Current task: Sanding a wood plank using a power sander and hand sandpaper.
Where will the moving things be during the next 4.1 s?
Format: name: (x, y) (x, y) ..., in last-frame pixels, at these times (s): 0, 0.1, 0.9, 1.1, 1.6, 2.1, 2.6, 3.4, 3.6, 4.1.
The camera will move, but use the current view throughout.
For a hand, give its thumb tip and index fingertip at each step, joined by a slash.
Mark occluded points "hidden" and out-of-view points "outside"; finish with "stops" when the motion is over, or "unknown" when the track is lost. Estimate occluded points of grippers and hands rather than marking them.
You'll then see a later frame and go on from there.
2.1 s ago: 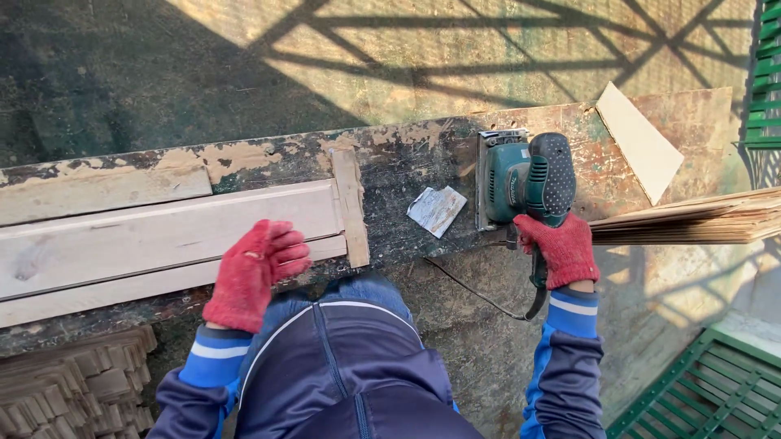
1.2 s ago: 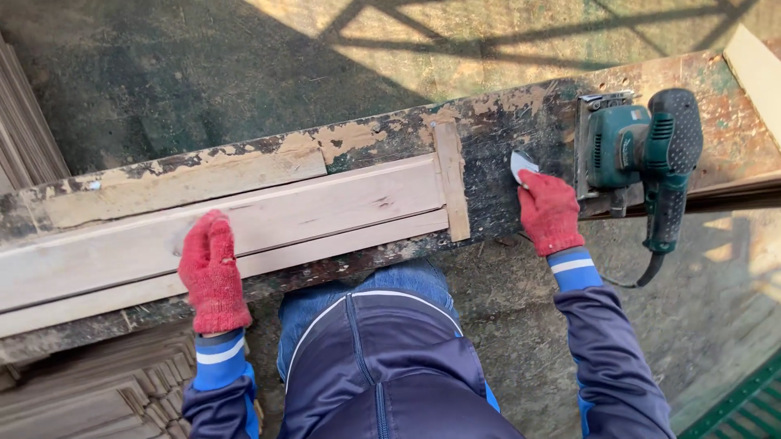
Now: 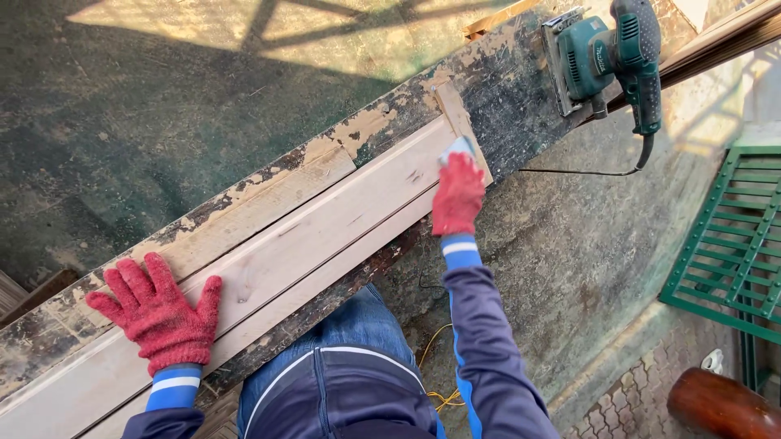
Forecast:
folded pale blue sandpaper: (458, 152) (456, 146) (307, 244) (439, 144) (439, 143) (420, 158) (411, 189) (372, 232) (441, 176) (450, 171)
left hand: (217, 278)/(147, 249) (216, 279)/(146, 250) (212, 284)/(148, 258) (212, 287)/(146, 265) (213, 287)/(147, 267) (211, 287)/(144, 266) (213, 288)/(148, 266) stops
right hand: (435, 170)/(441, 160) (432, 165)/(444, 157) (323, 258)/(310, 239) (416, 161)/(423, 154) (415, 168)/(421, 151) (403, 177)/(407, 168) (406, 207)/(398, 199) (370, 242)/(373, 223) (428, 197)/(427, 183) (424, 183)/(436, 177)

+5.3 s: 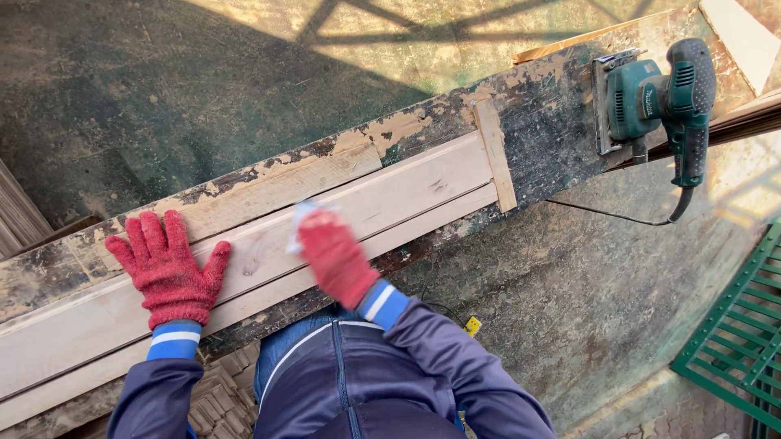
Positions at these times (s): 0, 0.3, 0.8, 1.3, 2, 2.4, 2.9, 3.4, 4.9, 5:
folded pale blue sandpaper: (305, 224) (417, 158) (425, 197) (459, 186) (356, 243) (352, 232) (390, 216) (378, 231) (354, 236) (360, 235)
right hand: (316, 245)/(308, 229) (414, 181)/(405, 173) (418, 219)/(410, 206) (440, 204)/(444, 192) (366, 251)/(357, 240) (357, 252)/(351, 236) (388, 235)/(387, 221) (376, 243)/(376, 229) (353, 254)/(352, 235) (362, 248)/(360, 231)

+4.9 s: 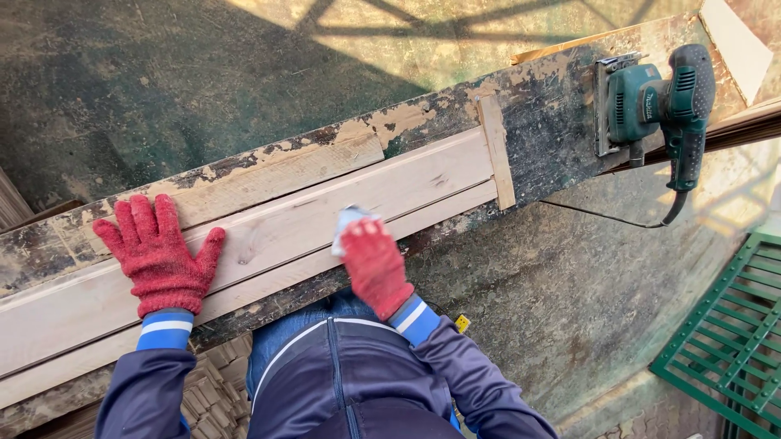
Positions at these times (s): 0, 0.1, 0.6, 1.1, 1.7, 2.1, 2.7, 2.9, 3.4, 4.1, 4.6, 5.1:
folded pale blue sandpaper: (354, 227) (359, 227) (492, 145) (99, 298) (187, 260) (344, 188) (294, 177) (70, 278) (233, 182) (119, 256) (179, 219) (281, 179)
left hand: (221, 231)/(163, 197) (222, 232)/(164, 198) (167, 224)/(79, 200) outside outside outside outside outside outside outside outside outside
right hand: (352, 245)/(352, 226) (361, 239)/(360, 223) (482, 156)/(485, 145) (130, 317)/(102, 295) (193, 287)/(182, 265) (322, 204)/(331, 194) (277, 200)/(277, 184) (89, 305)/(65, 284) (217, 204)/(215, 197) (130, 288)/(113, 266) (173, 248)/(165, 242) (268, 206)/(266, 193)

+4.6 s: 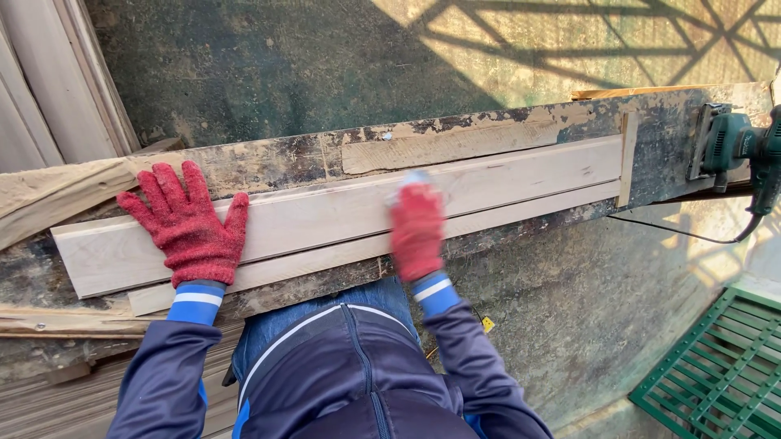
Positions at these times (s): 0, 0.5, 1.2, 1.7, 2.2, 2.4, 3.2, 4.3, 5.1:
folded pale blue sandpaper: (412, 187) (480, 173) (371, 227) (354, 223) (338, 224) (478, 176) (588, 180) (586, 176) (535, 201)
left hand: (245, 192)/(185, 157) (244, 193)/(184, 159) (239, 192)/(180, 159) (240, 193)/(182, 159) (239, 191)/(182, 157) (237, 190)/(179, 157) (259, 191)/(222, 164) (416, 177)/(386, 145) (418, 176)/(389, 144)
right hand: (394, 209)/(395, 203) (455, 192)/(461, 181) (374, 240)/(368, 222) (356, 241)/(350, 219) (345, 241)/(337, 222) (463, 189)/(466, 184) (566, 188)/(575, 181) (571, 193)/(576, 178) (534, 214)/(535, 200)

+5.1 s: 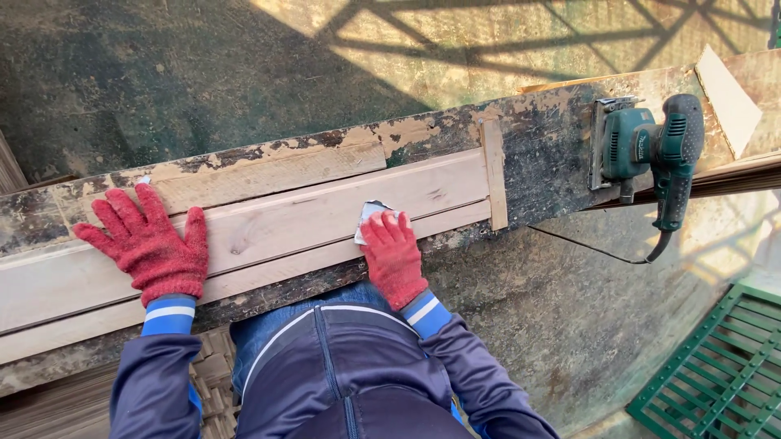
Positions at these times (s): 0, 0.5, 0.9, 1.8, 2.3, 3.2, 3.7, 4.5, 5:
folded pale blue sandpaper: (375, 219) (347, 222) (393, 201) outside (116, 279) outside (221, 288) (43, 328) (151, 306)
left hand: (200, 208)/(141, 179) (199, 207)/(138, 178) (26, 278)/outside outside outside outside outside outside outside
right hand: (375, 235)/(373, 219) (353, 240)/(348, 222) (397, 230)/(381, 209) outside (147, 299)/(103, 293) outside (242, 306)/(209, 299) (80, 343)/(41, 346) (177, 325)/(143, 323)

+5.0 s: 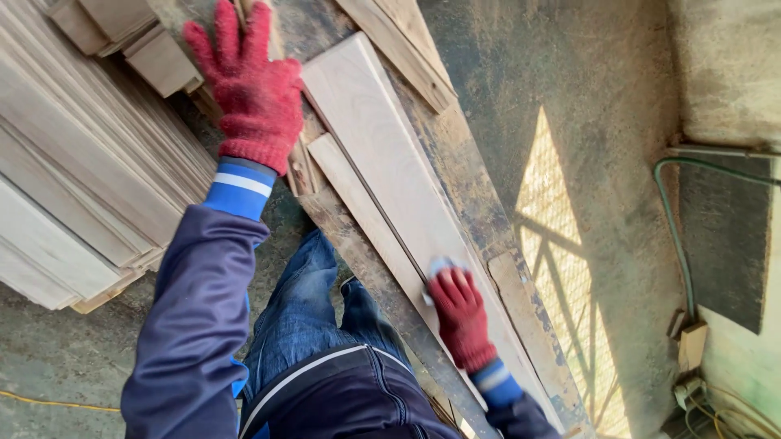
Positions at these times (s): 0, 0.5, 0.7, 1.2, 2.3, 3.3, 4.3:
folded pale blue sandpaper: (444, 276) (376, 97) (465, 247) (435, 198) (485, 259) (488, 251) (540, 364)
left hand: (294, 61)/(277, 29) (293, 65)/(278, 40) (288, 44)/outside (293, 38)/(281, 5) (442, 209)/(433, 153) (433, 194)/(417, 145) (451, 233)/(432, 180)
right hand: (433, 299)/(430, 277) (364, 138)/(358, 106) (445, 272)/(450, 248) (418, 221)/(423, 202) (465, 280)/(474, 260) (472, 278)/(487, 257) (529, 385)/(537, 363)

